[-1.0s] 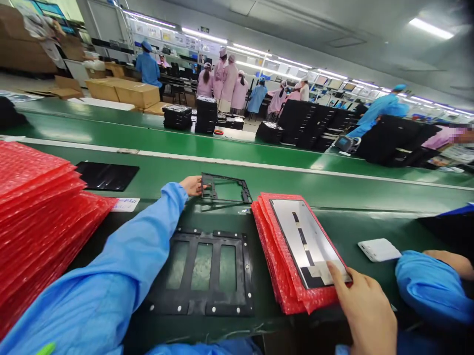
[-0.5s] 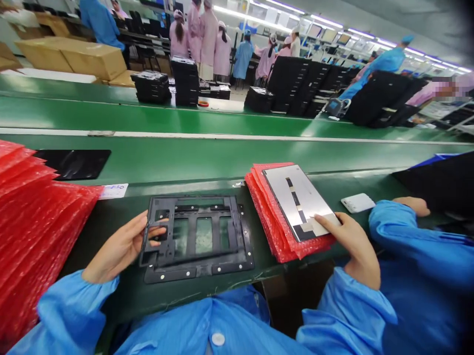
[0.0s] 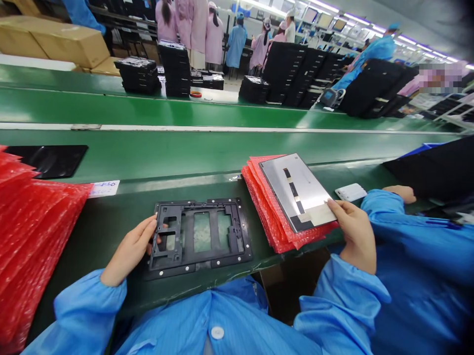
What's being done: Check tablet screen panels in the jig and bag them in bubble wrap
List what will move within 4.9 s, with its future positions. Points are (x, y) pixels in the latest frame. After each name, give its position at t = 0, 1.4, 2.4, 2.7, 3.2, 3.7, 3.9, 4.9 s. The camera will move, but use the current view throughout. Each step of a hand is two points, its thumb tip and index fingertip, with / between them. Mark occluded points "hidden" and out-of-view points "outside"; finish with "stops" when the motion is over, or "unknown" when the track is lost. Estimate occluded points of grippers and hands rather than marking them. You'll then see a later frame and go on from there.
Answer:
tablet screen panel: (299, 191) (200, 234) (196, 234) (198, 234) (197, 234) (197, 232) (197, 231) (191, 232)
left hand: (158, 222)/(162, 214) (167, 230)/(164, 213) (166, 235)/(164, 222) (166, 237)/(161, 222) (165, 234)/(162, 223) (168, 242)/(165, 221) (172, 255)/(163, 221) (151, 228)/(155, 213)
right hand: (333, 198)/(331, 202) (234, 231)/(246, 214) (230, 237)/(244, 218) (230, 237)/(243, 219) (229, 237)/(237, 218) (227, 243)/(230, 214) (227, 244)/(231, 214) (227, 210)/(222, 212)

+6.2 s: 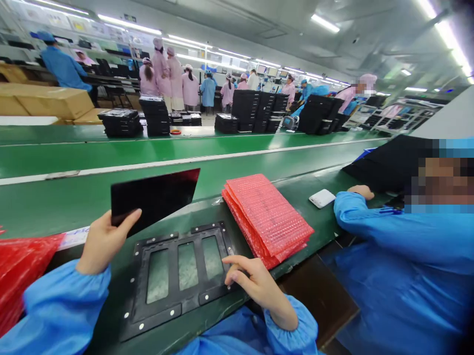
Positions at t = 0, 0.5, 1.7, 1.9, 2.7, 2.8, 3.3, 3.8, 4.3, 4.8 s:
tablet screen panel: (156, 199) (158, 188) (99, 206) stops
red bubble wrap bags: (267, 212) (267, 212) (212, 243) (184, 254) hidden hidden outside stops
tablet screen panel: hidden hidden (269, 208) (269, 208) (204, 228) (206, 230) (184, 300) (177, 260) (168, 274) (178, 255)
left hand: (142, 212)/(138, 205) (148, 178)/(138, 184) (197, 239)/(200, 225) (169, 260)/(172, 235) unknown
right hand: (229, 273)/(221, 263) (260, 288)/(252, 271) (246, 233)/(240, 212) (228, 254)/(218, 232) (219, 239)/(223, 219) (221, 239)/(224, 219) (204, 276)/(193, 258) (220, 247)/(205, 262) (210, 255)/(207, 246) (214, 246)/(213, 239)

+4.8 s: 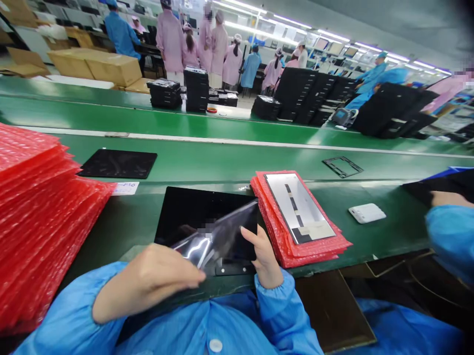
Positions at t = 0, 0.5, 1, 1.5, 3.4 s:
tablet screen panel: (206, 227) (206, 226) (202, 232) (211, 215) (215, 227)
clear protective film: (216, 237) (228, 254) (229, 192) (219, 199) hidden
left hand: (190, 280)/(204, 275) (191, 302)/(231, 318) (202, 184)/(211, 168) (172, 180)/(170, 156) (191, 212)/(197, 214)

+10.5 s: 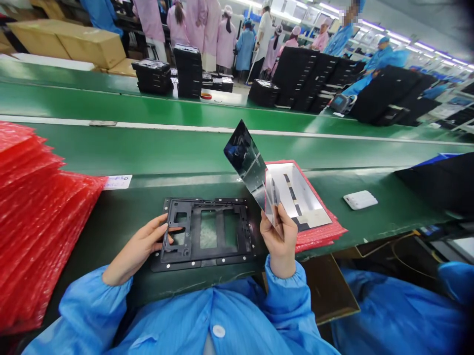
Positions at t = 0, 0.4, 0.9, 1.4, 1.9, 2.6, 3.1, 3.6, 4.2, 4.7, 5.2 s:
tablet screen panel: hidden (233, 180) (176, 233) (176, 235) (177, 234) (183, 232) (186, 224) (196, 220) (200, 233) hidden hidden
left hand: (171, 224)/(172, 213) (172, 225)/(169, 212) (168, 217)/(177, 201) (176, 226)/(173, 211) (176, 226)/(173, 213) (176, 229)/(174, 213) (176, 227)/(175, 215) (178, 251)/(176, 214) (174, 230)/(167, 211) (153, 214)/(157, 204) (138, 206)/(151, 199)

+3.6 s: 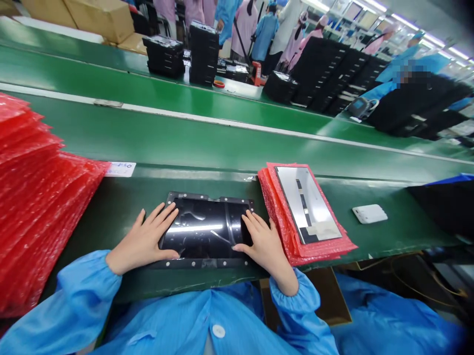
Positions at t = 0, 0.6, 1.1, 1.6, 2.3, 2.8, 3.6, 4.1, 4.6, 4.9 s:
tablet screen panel: (206, 229) (221, 263) hidden hidden hidden hidden (195, 148) stops
left hand: (178, 249)/(179, 211) (176, 227)/(170, 207) (156, 213)/(160, 200) (141, 202)/(155, 194) (193, 192)/(197, 182) unknown
right hand: (235, 244)/(242, 216) (207, 216)/(207, 202) (253, 218)/(254, 206) (249, 226)/(238, 216) (245, 219)/(243, 209) (242, 220)/(239, 214) (316, 226)/(328, 216) (319, 220)/(331, 223) (336, 213)/(340, 217) (365, 215)/(354, 210)

